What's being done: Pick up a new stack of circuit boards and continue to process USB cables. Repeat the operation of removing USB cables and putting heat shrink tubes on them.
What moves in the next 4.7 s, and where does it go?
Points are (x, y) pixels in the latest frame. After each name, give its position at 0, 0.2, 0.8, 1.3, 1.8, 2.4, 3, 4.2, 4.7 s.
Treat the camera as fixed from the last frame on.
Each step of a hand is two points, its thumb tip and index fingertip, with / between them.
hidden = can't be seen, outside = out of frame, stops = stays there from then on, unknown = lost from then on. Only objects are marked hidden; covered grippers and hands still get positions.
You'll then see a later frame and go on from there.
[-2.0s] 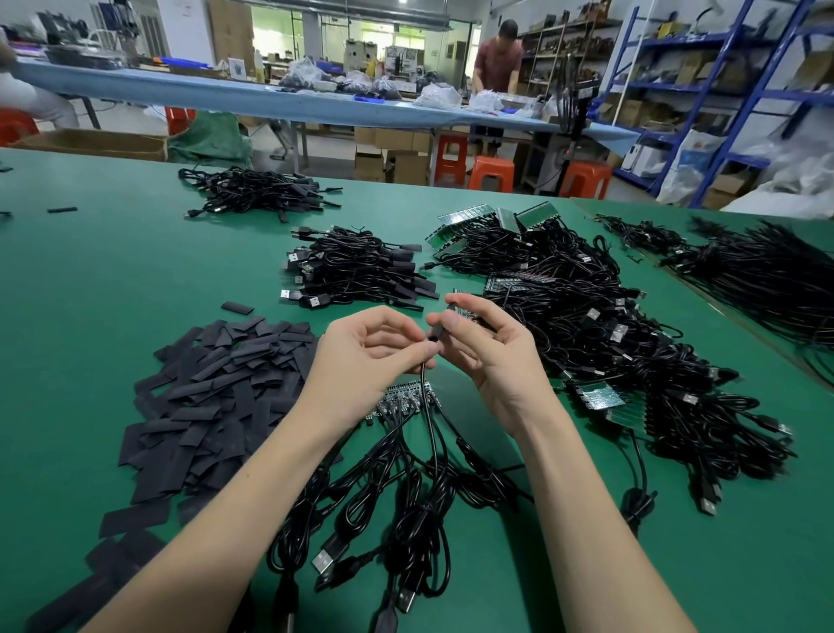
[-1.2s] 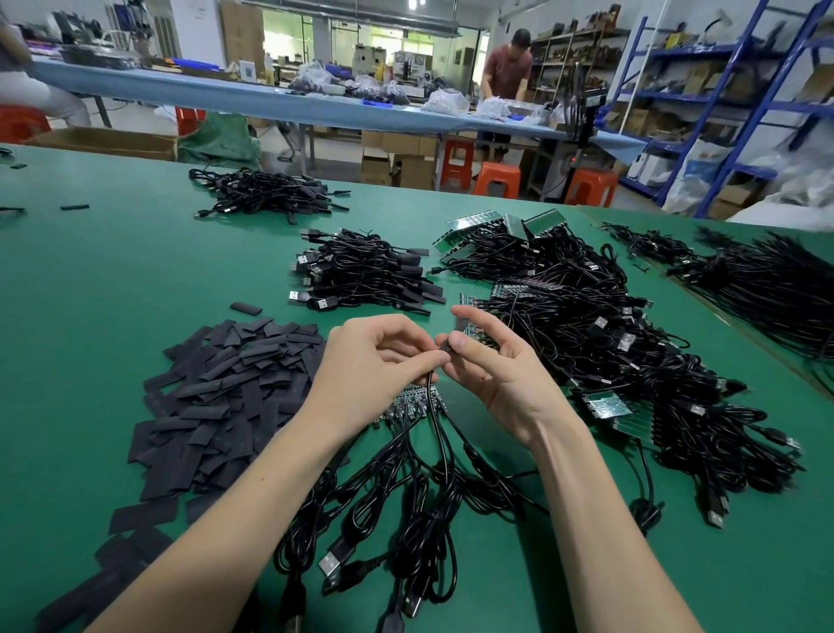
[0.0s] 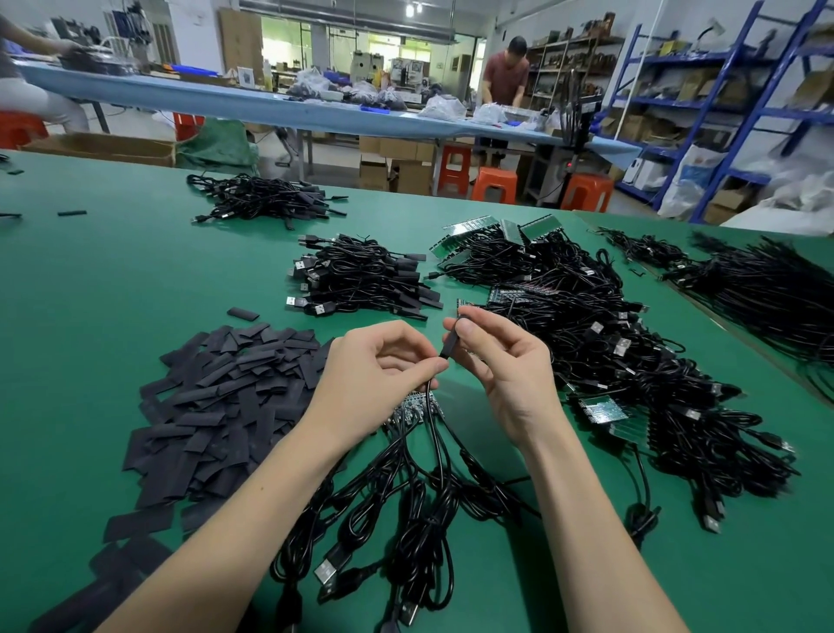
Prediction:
black USB cable with small circuit board: (439, 483) (438, 482) (442, 484) (419, 388) (364, 265) (365, 270) hidden hidden hidden
black USB cable with small circuit board: hidden hidden hidden hidden (474, 478) (474, 478) (465, 495) (481, 467) (482, 472)
circuit board strip with attached cables: (410, 409) (410, 409) (410, 409) (410, 409) (410, 409) (410, 409) (394, 409) (377, 426) (377, 426)
black heat shrink tube: (451, 341) (449, 337) (441, 319) (458, 326) hidden hidden hidden hidden hidden
left hand: (446, 365)/(436, 361) (442, 365)/(433, 360) (436, 346)/(429, 343) (447, 352)/(452, 345) (351, 290)/(359, 286) (394, 328)/(385, 330) (420, 346)/(397, 387) (459, 373)/(453, 365) unknown
right hand: (461, 327)/(459, 311) (453, 328)/(460, 297) (447, 333)/(438, 315) (460, 318)/(448, 315) (439, 345)/(426, 348) (436, 383)/(442, 390) (417, 389)/(419, 387) (455, 327)/(463, 321) (304, 425)/(296, 414)

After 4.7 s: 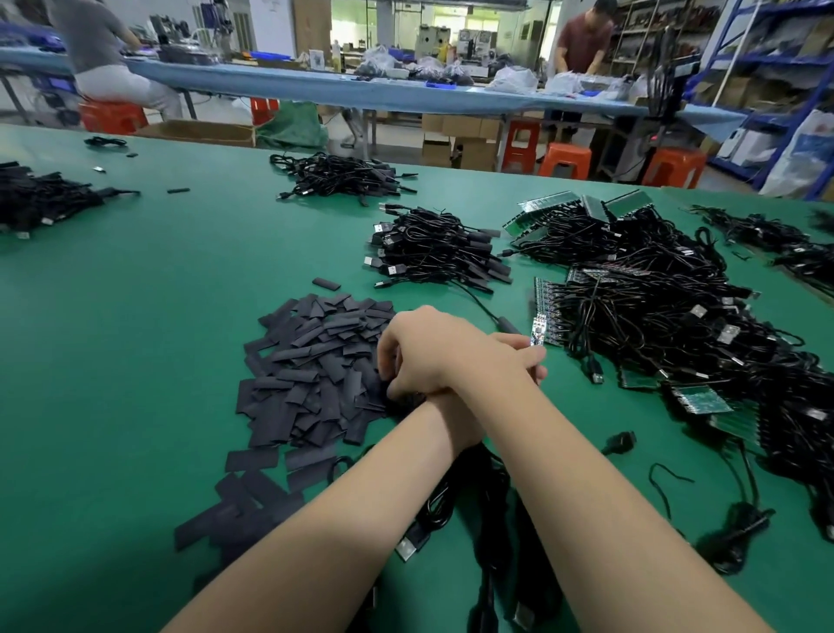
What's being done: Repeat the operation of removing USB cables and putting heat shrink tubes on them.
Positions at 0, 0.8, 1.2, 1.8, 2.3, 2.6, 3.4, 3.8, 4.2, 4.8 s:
black USB cable with small circuit board: (570, 448) (575, 457) (566, 452) (541, 452) (535, 450) (535, 447) (527, 442) (525, 444) (525, 443) (530, 439)
black heat shrink tube: hidden (606, 279) (607, 281) (581, 292) (577, 307) (572, 311) (577, 298) (572, 304) (565, 308) (552, 302)
right hand: (389, 389)/(382, 377) (587, 287)/(582, 280) (595, 281)/(590, 277) (571, 293)/(569, 286) (563, 321)/(567, 303) (555, 328)/(560, 303) (567, 300)/(565, 291) (558, 308)/(557, 303) (554, 316)/(547, 307) (560, 292)/(555, 270)

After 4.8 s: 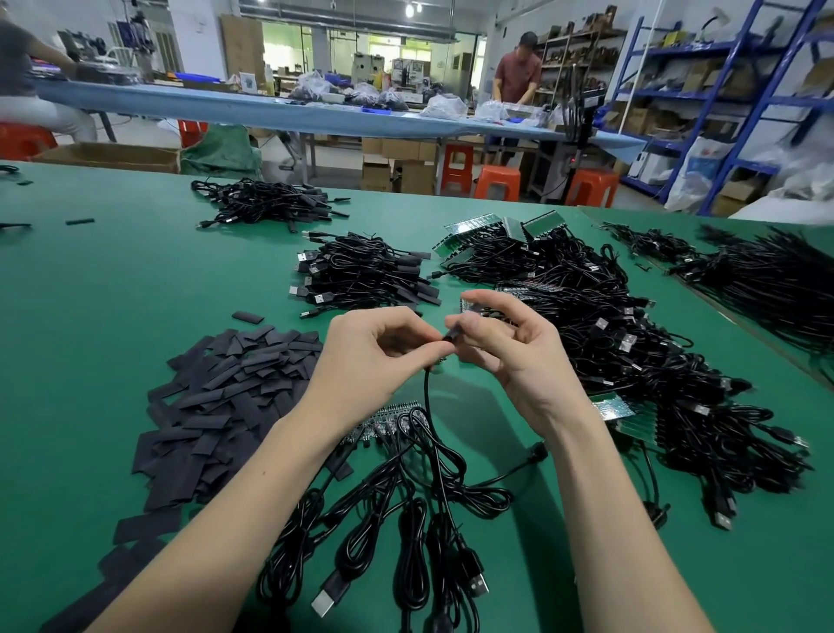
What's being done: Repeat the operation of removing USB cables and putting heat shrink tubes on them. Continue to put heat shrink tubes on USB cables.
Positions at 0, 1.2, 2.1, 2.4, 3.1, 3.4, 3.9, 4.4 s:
black USB cable with small circuit board: (443, 467) (443, 467) (422, 331) (381, 229) (362, 255) hidden hidden hidden
circuit board strip with attached cables: (382, 423) (382, 423) (382, 423) (382, 423) (382, 423) (377, 421) (381, 418) (373, 396)
black heat shrink tube: (460, 328) (458, 323) (413, 259) hidden hidden hidden hidden hidden
left hand: (451, 349)/(444, 345) (451, 344)/(444, 345) (416, 292)/(429, 292) (376, 213)/(394, 211) (402, 270)/(394, 275) (403, 361)/(398, 391) (407, 361)/(386, 398) (392, 308)/(380, 375)
right hand: (465, 318)/(461, 297) (461, 311)/(461, 289) (479, 325)/(461, 330) (448, 338)/(432, 350) (431, 359)/(429, 371) (411, 369)/(416, 381) (414, 379)/(420, 387) (406, 380)/(402, 378)

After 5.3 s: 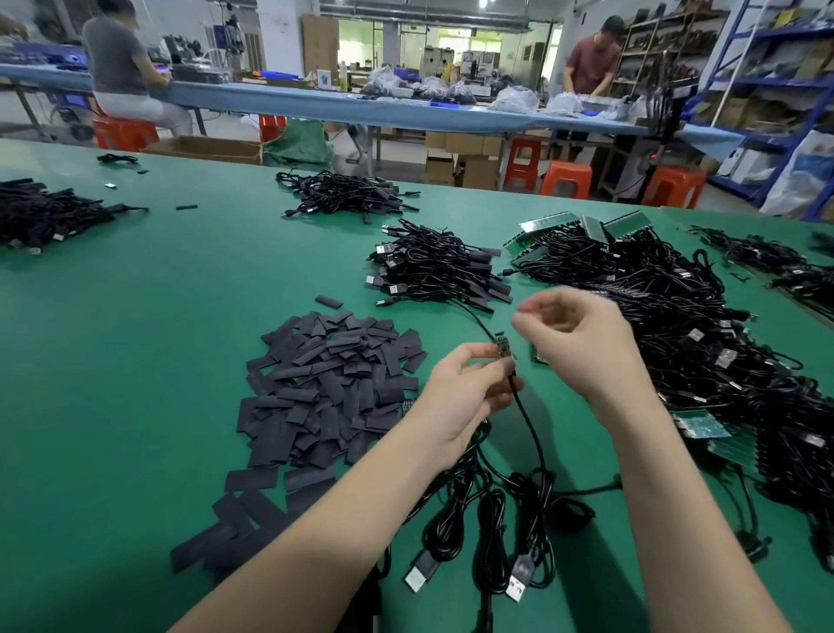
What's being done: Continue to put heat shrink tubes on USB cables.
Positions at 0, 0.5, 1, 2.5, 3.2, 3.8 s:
black USB cable with small circuit board: (533, 502) (523, 503) (515, 504) (517, 499) (515, 500) (503, 484)
black heat shrink tube: hidden hidden (466, 291) (551, 321) (546, 364) (537, 329)
right hand: (518, 319)/(517, 314) (393, 401)/(385, 376) (454, 309)/(474, 309) (541, 324)/(534, 319) (540, 387)/(531, 362) (527, 341)/(519, 324)

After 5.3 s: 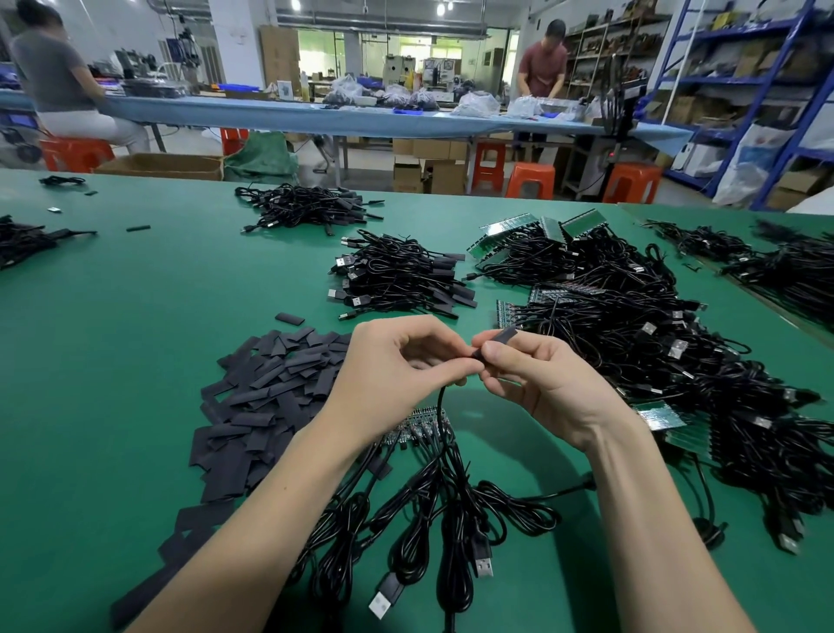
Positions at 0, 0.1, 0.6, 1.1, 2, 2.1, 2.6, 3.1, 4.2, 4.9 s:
black USB cable with small circuit board: (459, 489) (459, 489) (463, 489) (463, 489) (455, 483) (457, 483) (458, 479) (478, 461) (401, 270) (400, 259)
black heat shrink tube: (495, 342) (495, 342) (497, 334) (487, 336) (483, 332) (483, 327) (488, 327) (501, 318) hidden hidden
left hand: (480, 367)/(471, 355) (481, 368)/(471, 355) (484, 362)/(476, 355) (480, 362)/(470, 358) (481, 358)/(469, 351) (480, 358)/(470, 344) (480, 359)/(469, 350) (482, 373)/(477, 364) (400, 287)/(402, 286) (418, 319)/(413, 319)
right hand: (483, 351)/(472, 345) (483, 349)/(470, 345) (494, 326)/(482, 322) (484, 330)/(474, 308) (490, 310)/(480, 294) (490, 321)/(476, 289) (491, 322)/(486, 294) (509, 313)/(504, 291) (509, 330)/(502, 324) (484, 339)/(475, 339)

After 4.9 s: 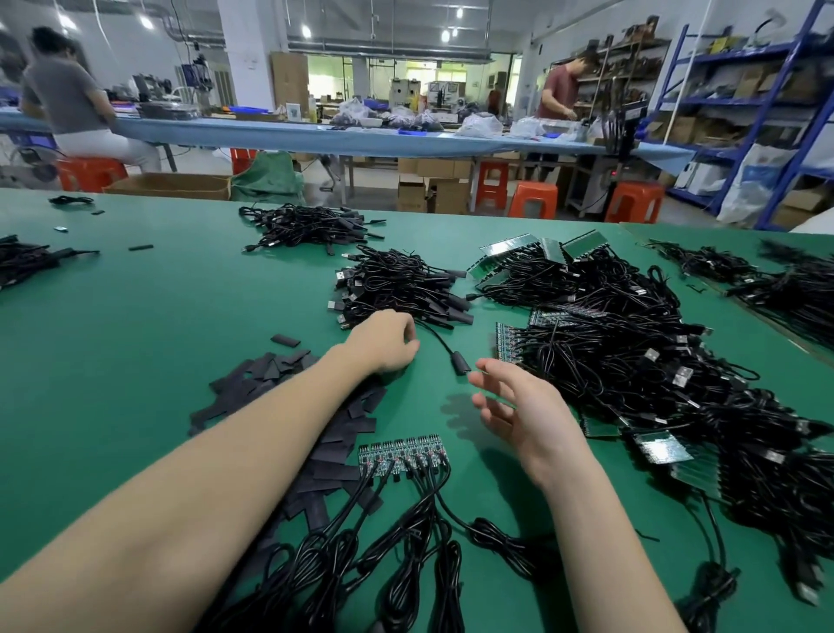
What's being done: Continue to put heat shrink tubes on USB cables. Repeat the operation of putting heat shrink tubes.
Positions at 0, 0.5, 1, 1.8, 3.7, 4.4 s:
black USB cable with small circuit board: hidden (413, 533) (410, 525) (426, 502) (427, 487) (429, 494)
circuit board strip with attached cables: (401, 456) (401, 455) (396, 431) (390, 459) hidden hidden
black heat shrink tube: hidden hidden hidden hidden (448, 328) (495, 340)
left hand: (415, 341)/(411, 341) (419, 399)/(425, 421) (425, 356)/(399, 416) (438, 358)/(440, 377) (442, 394)/(444, 383) (465, 394)/(467, 400)
right hand: (480, 365)/(471, 365) (427, 423)/(434, 424) (419, 410)/(425, 416) (465, 355)/(470, 361) (430, 349)/(453, 355) (482, 347)/(483, 333)

